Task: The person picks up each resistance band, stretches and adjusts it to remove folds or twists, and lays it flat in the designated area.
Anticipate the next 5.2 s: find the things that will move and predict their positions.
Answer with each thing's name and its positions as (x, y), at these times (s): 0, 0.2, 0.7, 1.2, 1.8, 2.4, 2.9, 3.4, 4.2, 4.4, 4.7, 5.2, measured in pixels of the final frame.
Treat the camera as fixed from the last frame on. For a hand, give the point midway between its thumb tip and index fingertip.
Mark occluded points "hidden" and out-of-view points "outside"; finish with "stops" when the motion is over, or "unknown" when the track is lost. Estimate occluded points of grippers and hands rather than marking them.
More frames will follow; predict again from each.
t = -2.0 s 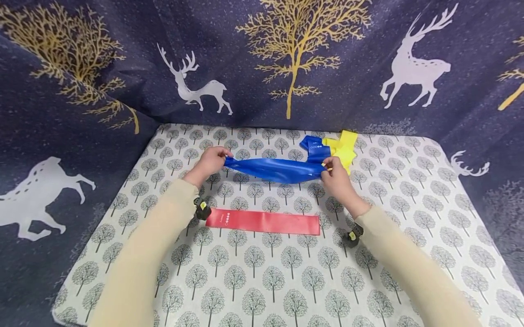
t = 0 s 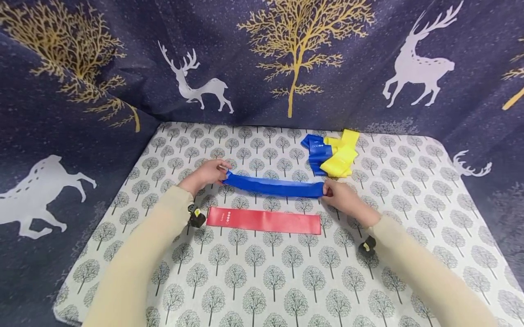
blue resistance band: (273, 188) (272, 189) (273, 188) (272, 185) (268, 188) (260, 186) (257, 185) (255, 185) (257, 185) (261, 189) (263, 193) (263, 200)
left hand: (227, 173) (226, 173) (229, 173) (223, 173) (217, 181) (213, 170) (207, 175) (206, 177) (207, 182) (209, 185) (211, 193) (210, 197)
right hand: (324, 198) (323, 195) (319, 189) (318, 188) (317, 193) (319, 184) (306, 193) (303, 193) (307, 186) (311, 188) (314, 193) (315, 200)

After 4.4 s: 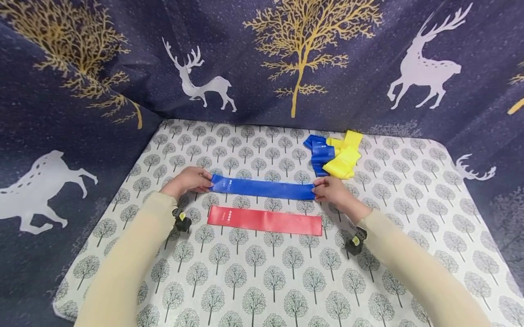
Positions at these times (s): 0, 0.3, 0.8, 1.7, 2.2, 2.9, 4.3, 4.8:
blue resistance band: (263, 189) (265, 193) (265, 200) (266, 202) stops
left hand: (210, 184) (212, 191) (212, 196) (212, 201) (211, 201) (210, 187) (237, 157) (254, 159)
right hand: (313, 189) (316, 194) (318, 201) (318, 204) (318, 205) (325, 194) (330, 160) (327, 159)

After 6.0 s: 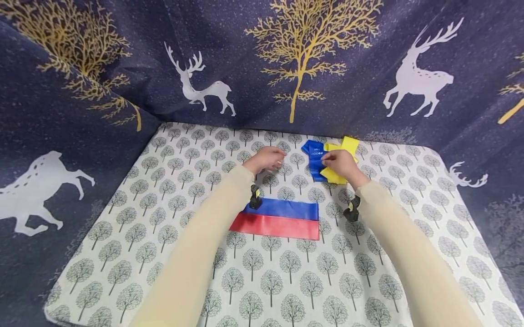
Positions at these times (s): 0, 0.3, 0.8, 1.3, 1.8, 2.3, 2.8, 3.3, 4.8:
blue resistance band: (315, 158) (318, 156) (320, 147) (314, 153) (314, 158) (294, 160) (288, 164) (283, 172) (282, 179)
left hand: (284, 155) (293, 150) (303, 146) (305, 160) (280, 157) (255, 133) (256, 140) (247, 163) (256, 175)
right hand: (324, 161) (328, 147) (334, 132) (327, 142) (334, 150) (322, 170) (318, 181) (310, 185) (313, 193)

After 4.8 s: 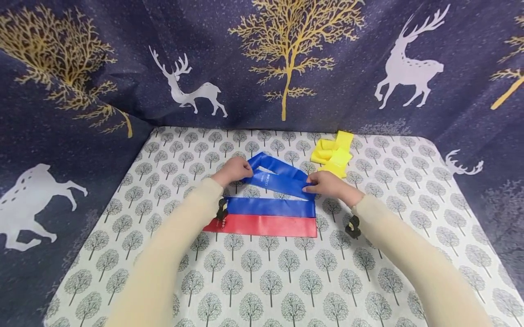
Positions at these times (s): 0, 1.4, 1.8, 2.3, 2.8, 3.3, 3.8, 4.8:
blue resistance band: (276, 178) (266, 179) (264, 180) (265, 182) (264, 182) (260, 185) stops
left hand: (250, 175) (220, 165) (219, 169) (217, 177) (215, 178) (210, 184) (210, 190) (211, 191)
right hand: (308, 191) (309, 181) (308, 180) (311, 184) (311, 187) (309, 188) stops

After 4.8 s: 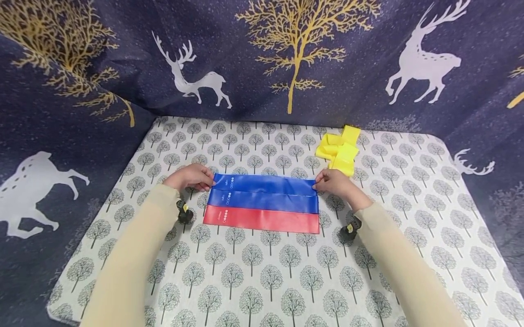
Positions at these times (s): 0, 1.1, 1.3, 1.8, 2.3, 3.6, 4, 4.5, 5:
yellow resistance band: (346, 152) (346, 152) (346, 152) (346, 152) (346, 152) (345, 154) (340, 157) (330, 159) (321, 154)
left hand: (213, 185) (213, 173) (216, 165) (234, 156) (259, 149) (295, 151) (307, 147) (316, 146) (310, 141)
right hand: (315, 187) (316, 182) (318, 180) (342, 164) (356, 154) (353, 155) (347, 150) (329, 147) (321, 150)

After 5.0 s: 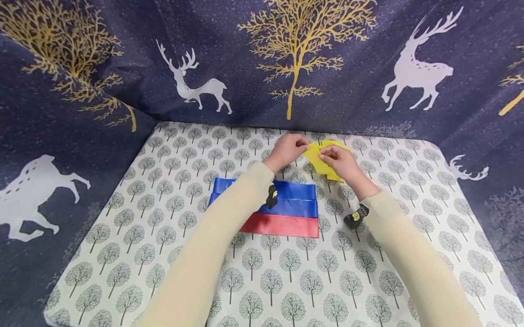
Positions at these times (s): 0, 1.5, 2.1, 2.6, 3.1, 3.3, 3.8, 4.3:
yellow resistance band: (320, 158) (300, 137) (311, 130) (282, 142) (261, 153) (258, 151) (252, 154) (266, 157)
yellow resistance band: (326, 152) (326, 152) (316, 176) (327, 162) stops
left hand: (309, 146) (260, 124) (264, 120) (238, 113) (221, 120) (216, 122) (211, 122) (221, 136)
right hand: (320, 155) (339, 146) (353, 132) (320, 157) (299, 171) (297, 172) (294, 176) (310, 170)

